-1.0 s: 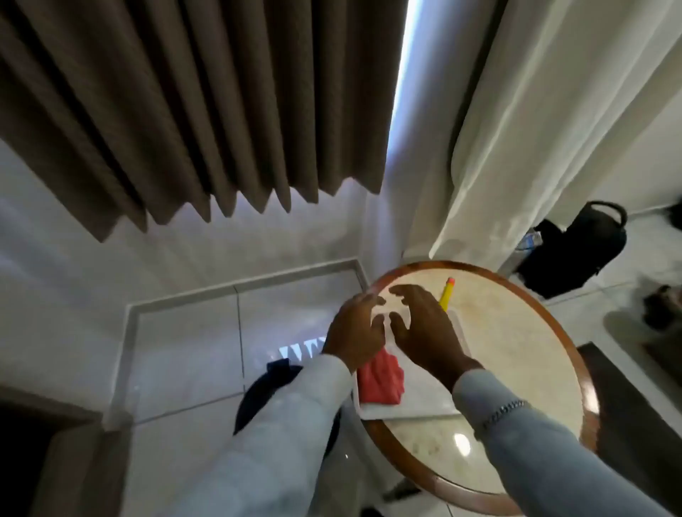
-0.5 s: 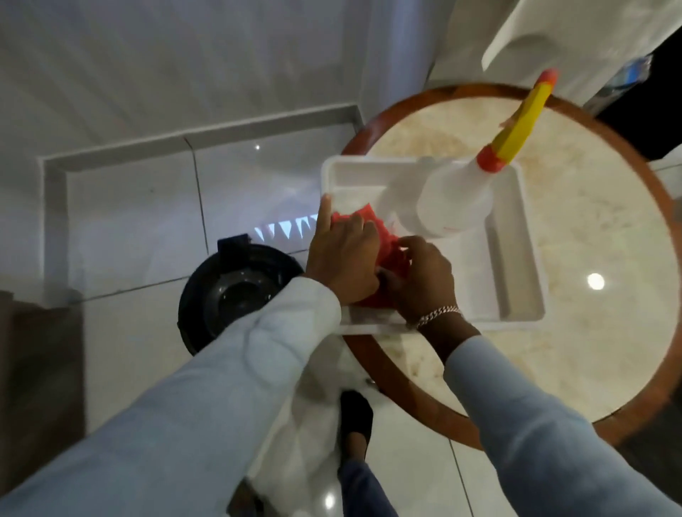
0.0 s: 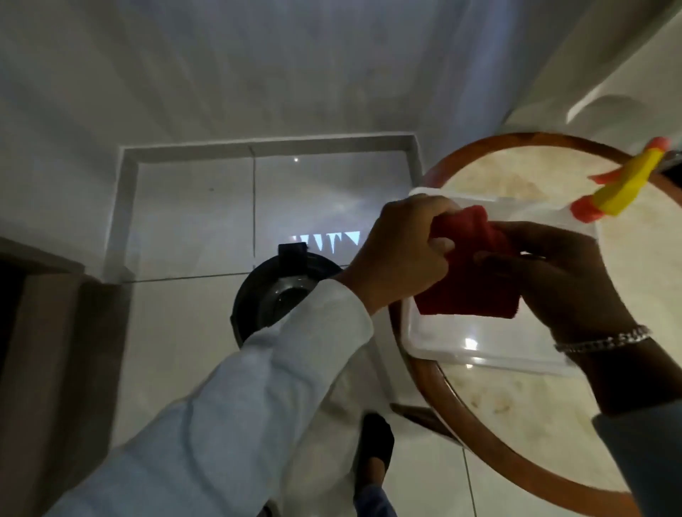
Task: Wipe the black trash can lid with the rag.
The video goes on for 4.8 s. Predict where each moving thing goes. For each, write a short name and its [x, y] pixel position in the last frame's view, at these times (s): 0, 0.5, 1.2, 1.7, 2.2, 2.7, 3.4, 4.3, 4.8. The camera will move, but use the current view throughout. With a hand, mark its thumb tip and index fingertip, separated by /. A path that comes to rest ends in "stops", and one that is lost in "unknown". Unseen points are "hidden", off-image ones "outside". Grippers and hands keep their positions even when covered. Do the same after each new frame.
red rag: [469, 267] [299, 307] [297, 295] [297, 290] [283, 300] [308, 310] [290, 316] [321, 299] [335, 299]
left hand: [450, 237]/[456, 208] [298, 293]/[304, 274] [258, 303]/[255, 281] [258, 303]/[256, 281] [259, 303]/[256, 281] [258, 303]/[257, 281] [260, 302]/[256, 280] [270, 291]/[261, 270] [273, 291]/[265, 270]
right hand: [473, 255]/[475, 232] [306, 297]/[301, 288] [287, 294]/[297, 275] [279, 292]/[290, 271] [266, 314]/[266, 292] [292, 323]/[296, 299] [268, 330]/[273, 305] [309, 301]/[331, 279] unknown

